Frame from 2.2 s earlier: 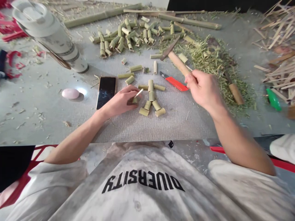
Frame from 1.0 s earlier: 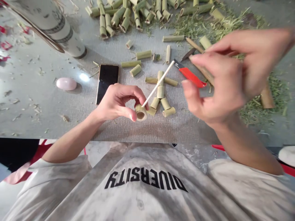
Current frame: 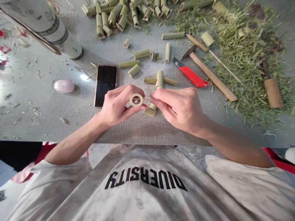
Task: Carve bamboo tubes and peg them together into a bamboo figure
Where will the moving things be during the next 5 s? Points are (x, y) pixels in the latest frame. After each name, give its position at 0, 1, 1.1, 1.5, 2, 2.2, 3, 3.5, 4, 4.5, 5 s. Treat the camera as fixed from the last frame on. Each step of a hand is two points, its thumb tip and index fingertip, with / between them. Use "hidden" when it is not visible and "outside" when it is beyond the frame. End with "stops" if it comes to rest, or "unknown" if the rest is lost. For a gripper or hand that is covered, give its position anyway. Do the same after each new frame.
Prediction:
short green bamboo tube: (136, 100) (130, 106) (124, 107) (128, 125) (134, 128) (133, 111) (142, 23) (145, 18) (149, 15) (148, 10) (141, 11)
short thin bamboo peg stick: (148, 99) (142, 99) (138, 98) (137, 109) (141, 114) (141, 105) (143, 63) (145, 34) (146, 34) (147, 32) (144, 27)
left hand: (149, 107)/(141, 102) (135, 103)/(135, 112) (139, 115)/(130, 111) (133, 121)/(127, 130) (140, 126)/(130, 133) (144, 109)/(138, 109) outside/(141, 35) outside/(142, 17) outside/(149, 18) outside/(153, 12) outside
right hand: (150, 99)/(154, 106) (148, 106)/(148, 110) (147, 107)/(145, 110) (142, 119)/(146, 119) (147, 122)/(151, 124) (147, 110)/(145, 111) (151, 39)/(148, 48) (155, 21)/(154, 38) (163, 27)/(154, 33) (166, 27)/(155, 32) (165, 18)/(158, 31)

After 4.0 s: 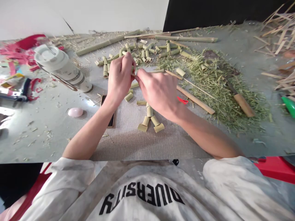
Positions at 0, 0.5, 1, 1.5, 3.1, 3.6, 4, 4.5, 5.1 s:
short green bamboo tube: (132, 70) (131, 68) (129, 67) (120, 67) (142, 92) (128, 113) (126, 114) (124, 112) (120, 111)
short thin bamboo peg stick: (135, 76) (135, 74) (134, 72) (151, 56) (160, 68) (171, 74) (169, 75) (167, 77) (167, 77)
left hand: (131, 49)/(133, 71) (130, 51)/(134, 69) (118, 51)/(121, 63) (128, 43)/(126, 68) (139, 68)/(141, 85) (132, 115)/(132, 110) (133, 115)/(134, 114) (130, 112)/(131, 110) (130, 113)/(129, 107)
right hand: (140, 75)/(138, 76) (142, 75)/(138, 76) (140, 71)/(140, 75) (152, 55)/(151, 69) (161, 61)/(161, 75) (173, 89)/(175, 90) (160, 82)/(152, 81) (194, 76)/(191, 74) (175, 76)/(175, 77)

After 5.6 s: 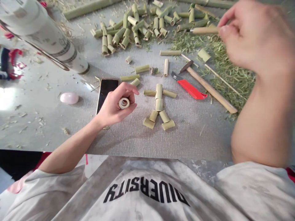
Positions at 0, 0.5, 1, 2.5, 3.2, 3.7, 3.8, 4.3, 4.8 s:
short green bamboo tube: (124, 103) (126, 103) (126, 103) (130, 106) (133, 114) (131, 109) (130, 108) (133, 112) (133, 114)
wooden-handled carving knife: (206, 30) (147, 98) (140, 100) (139, 101) (139, 109) (139, 101) (138, 101) (138, 106) (138, 108)
left hand: (133, 105)/(135, 97) (137, 106)/(136, 96) (137, 106)/(137, 96) (136, 108)/(134, 109) (140, 117)/(143, 119) (138, 99)/(140, 104) (138, 98)/(137, 104) (140, 103)/(134, 112) (138, 105)/(136, 115)
right hand: (220, 30)/(215, 27) (151, 92)/(154, 100) (151, 93)/(150, 101) (150, 94)/(150, 100) (137, 94)/(147, 101) (140, 88)/(151, 96) (138, 90)/(149, 98) (136, 95)/(149, 104) (136, 98)/(151, 103)

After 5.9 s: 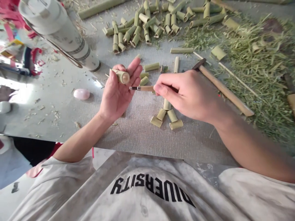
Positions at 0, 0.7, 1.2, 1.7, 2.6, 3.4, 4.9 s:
short green bamboo tube: (120, 76) (128, 86) (126, 85) (127, 90) (129, 92) (127, 90) (126, 90)
wooden-handled carving knife: (147, 88) (146, 93) (143, 91) (140, 94) (139, 96) (139, 96) (140, 93)
left hand: (113, 63)/(127, 75) (122, 73)/(128, 84) (122, 78)/(128, 83) (120, 70)/(133, 90) (123, 79)/(130, 92) (125, 77)/(127, 89) (114, 71)/(129, 89)
right hand: (153, 85)/(163, 98) (149, 92)/(164, 106) (145, 91)/(156, 104) (142, 94)/(154, 104) (138, 93)/(153, 106) (136, 89)/(149, 105) (145, 95)/(148, 101)

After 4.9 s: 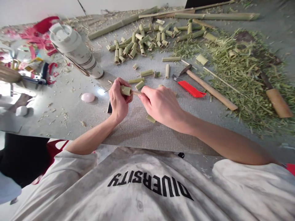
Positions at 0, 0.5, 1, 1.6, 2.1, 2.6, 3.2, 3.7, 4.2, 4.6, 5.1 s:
left hand: (115, 76)/(127, 90) (120, 79)/(123, 90) (121, 77)/(124, 89) (116, 76)/(127, 90) (116, 78)/(127, 92) (115, 79)/(126, 92) (122, 79)/(127, 90) (123, 74)/(129, 90) (117, 76)/(130, 92) (118, 75)/(128, 91) (122, 79)/(128, 92)
right hand: (140, 94)/(144, 100) (138, 94)/(142, 101) (141, 94)/(145, 100) (141, 95)/(145, 101) (141, 95)/(146, 104) (138, 96)/(144, 103) (144, 94)/(149, 100) (143, 95)/(150, 99) (142, 96)/(146, 100) (139, 93)/(145, 96) (139, 95)/(144, 99)

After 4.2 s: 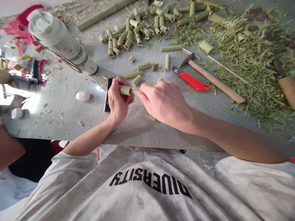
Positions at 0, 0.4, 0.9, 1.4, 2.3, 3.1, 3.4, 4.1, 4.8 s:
short green bamboo tube: (125, 90) (123, 88) (124, 89) (124, 89) (124, 90) (117, 86) (118, 86) (120, 87) (125, 89)
wooden-handled carving knife: (136, 92) (135, 90) (135, 91) (135, 92) (135, 93) (134, 88) (137, 86) (137, 92) (139, 92)
left hand: (109, 71)/(126, 88) (111, 70)/(124, 87) (116, 74)/(124, 88) (118, 76)/(124, 88) (121, 82)/(124, 89) (116, 73)/(118, 85) (116, 72)/(120, 85) (120, 75)/(123, 85) (108, 71)/(123, 86)
right hand: (139, 92)/(145, 96) (136, 90)/(143, 92) (136, 91)/(142, 96) (137, 92)/(143, 99) (137, 94)/(143, 103) (138, 88)/(148, 98) (143, 87)/(153, 98) (142, 92)/(147, 97) (141, 93)/(148, 98)

